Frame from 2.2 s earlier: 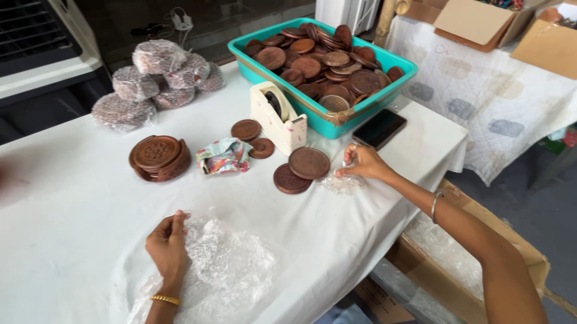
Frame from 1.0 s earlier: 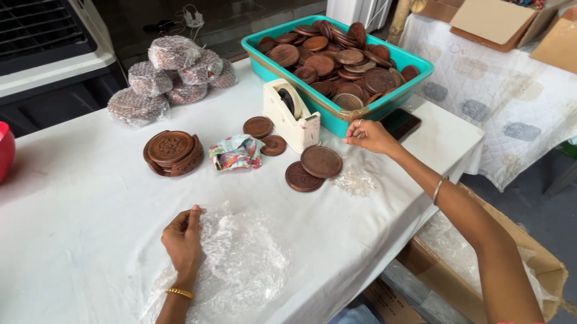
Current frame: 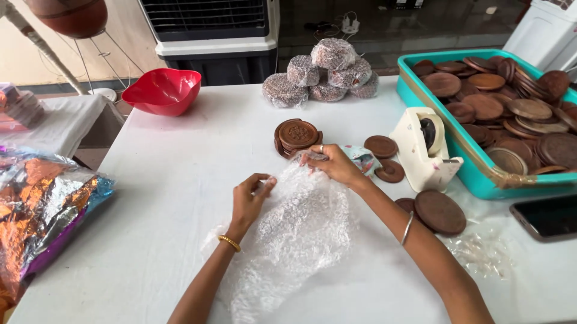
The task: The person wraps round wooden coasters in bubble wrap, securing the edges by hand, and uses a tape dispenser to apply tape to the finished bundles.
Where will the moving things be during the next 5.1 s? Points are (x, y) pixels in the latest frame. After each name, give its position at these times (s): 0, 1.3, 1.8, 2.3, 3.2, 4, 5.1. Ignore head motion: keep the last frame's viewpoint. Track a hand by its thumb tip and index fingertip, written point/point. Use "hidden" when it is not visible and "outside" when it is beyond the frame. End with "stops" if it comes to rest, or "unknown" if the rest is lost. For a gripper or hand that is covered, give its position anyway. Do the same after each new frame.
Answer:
clear bubble wrap sheet: (293, 229) (294, 224) (277, 244) (274, 246) (287, 253) (291, 256) (286, 255)
left hand: (271, 178)/(266, 173) (272, 174)/(262, 163) (271, 174)/(275, 174) (247, 161)/(249, 164) (268, 168)/(270, 179) (278, 173)/(280, 185) (272, 177)/(270, 186)
right hand: (303, 160)/(301, 161) (314, 153)/(324, 164) (293, 186)/(297, 188) (300, 189)/(307, 185) (292, 189)/(286, 172) (289, 185)/(285, 180) (329, 189)/(328, 192)

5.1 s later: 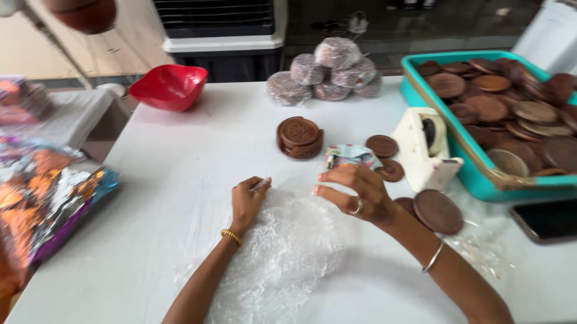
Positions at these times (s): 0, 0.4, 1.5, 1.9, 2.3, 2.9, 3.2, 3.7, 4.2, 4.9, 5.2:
clear bubble wrap sheet: (279, 257) (295, 242) (294, 255) (288, 265) (277, 252) (279, 247) (288, 253) (295, 250) (294, 242) stops
left hand: (267, 178)/(266, 187) (278, 183)/(271, 186) (283, 182)/(279, 183) (284, 189)/(281, 184) (261, 171)/(261, 179) (263, 173)/(252, 165) (297, 202)/(306, 203) (323, 233)/(310, 200) (309, 237)/(328, 196) (328, 239)/(324, 218) (322, 245)/(324, 211)
right hand: (320, 191)/(318, 194) (434, 204)/(428, 195) (408, 216)/(406, 201) (282, 213)/(287, 176) (316, 193)/(317, 192) (317, 187)/(321, 189) (325, 179)/(331, 177) (328, 175)/(335, 169) (340, 174)/(337, 167) (329, 182)/(334, 176) (328, 226)/(318, 222)

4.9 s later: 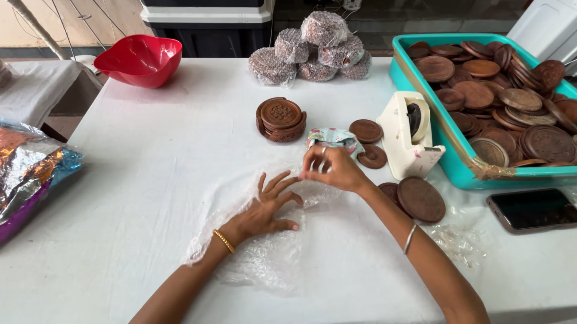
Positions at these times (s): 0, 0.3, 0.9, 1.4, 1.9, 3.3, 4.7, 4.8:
clear bubble wrap sheet: (263, 232) (264, 234) (264, 232) (262, 234) (266, 230) (264, 229) (262, 220) (266, 220)
left hand: (300, 231)/(298, 209) (294, 237)/(299, 202) (294, 239)/(299, 208) (293, 244)/(305, 213) (293, 245)/(305, 214) (296, 246)/(305, 214) (267, 201)/(271, 173) (269, 189)/(271, 177)
right hand: (303, 172)/(309, 166) (300, 218)/(291, 213) (311, 223)/(309, 213) (324, 220)/(326, 213) (341, 196)/(344, 196) (466, 251)/(491, 241) (302, 222)/(299, 171) (303, 222)/(302, 167)

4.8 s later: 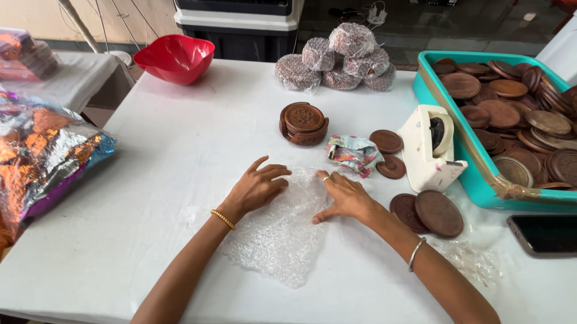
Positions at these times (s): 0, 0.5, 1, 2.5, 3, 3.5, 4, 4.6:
clear bubble wrap sheet: (279, 223) (275, 221) (269, 222) (291, 246) (310, 240) (310, 225) (310, 207) (306, 201)
wooden coaster set in holder: (304, 123) (304, 123) (304, 123) (304, 123) (304, 123) (308, 131) (302, 168) (308, 193)
left hand: (285, 193)/(288, 181) (237, 158)/(241, 154) (222, 157)/(223, 157) (241, 162)/(238, 152) (300, 161)/(270, 121) (313, 157)/(284, 116) (299, 198)/(291, 148) (287, 189)/(290, 149)
right hand: (316, 228)/(319, 174) (327, 236)/(312, 180) (331, 243)/(313, 179) (281, 248)/(269, 208) (284, 246)/(288, 196) (281, 237)/(293, 184) (275, 222)/(290, 174) (282, 200)/(299, 163)

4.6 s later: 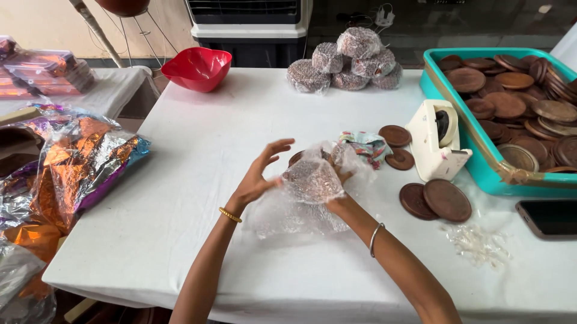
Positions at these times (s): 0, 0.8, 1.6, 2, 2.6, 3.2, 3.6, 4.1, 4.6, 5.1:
clear bubble wrap sheet: (308, 191) (303, 193) (292, 191) (297, 193) (303, 196) (304, 197) (305, 193) (305, 189) (304, 173) (306, 188)
left hand: (286, 177)/(289, 140) (282, 169)/(285, 164) (240, 154)/(233, 152) (269, 159)/(270, 156) (270, 157)/(265, 158) (276, 162)/(280, 153) (289, 189)/(282, 157) (290, 220)/(284, 157) (294, 176)/(269, 174) (282, 159)/(267, 185)
right hand: (284, 190)/(300, 155) (284, 187)/(301, 155) (306, 151)/(307, 149) (314, 152)/(312, 144) (315, 146)/(316, 154) (320, 156)/(325, 143) (333, 185)/(313, 148) (333, 210)/(316, 151) (323, 172)/(325, 148) (322, 160)/(348, 173)

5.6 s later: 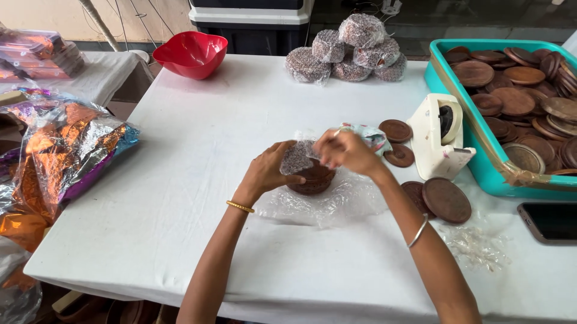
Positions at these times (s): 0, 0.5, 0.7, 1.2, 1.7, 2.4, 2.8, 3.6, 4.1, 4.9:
clear bubble wrap sheet: (317, 191) (301, 189) (304, 191) (303, 190) (308, 188) (299, 192) (295, 182) (304, 188) (310, 193) (312, 192)
wooden coaster set in holder: (309, 170) (307, 166) (307, 168) (307, 175) (307, 171) (306, 160) (308, 149) (302, 150) (305, 157) (308, 159)
left hand: (305, 174)/(294, 142) (243, 144)/(248, 146) (240, 148)/(245, 148) (241, 147)/(246, 148) (241, 144)/(245, 147) (245, 142)/(242, 145) (250, 138)/(235, 133) (273, 138)/(271, 122) (307, 139)/(309, 140) (302, 126)/(302, 130)
right hand: (320, 143)/(321, 146) (301, 174)/(310, 138) (307, 180)/(310, 140) (317, 186)/(306, 144) (319, 199)/(312, 144) (313, 204)/(320, 142) (310, 199)/(328, 137) (302, 167)/(310, 140) (294, 168)/(307, 143) (304, 176)/(304, 152)

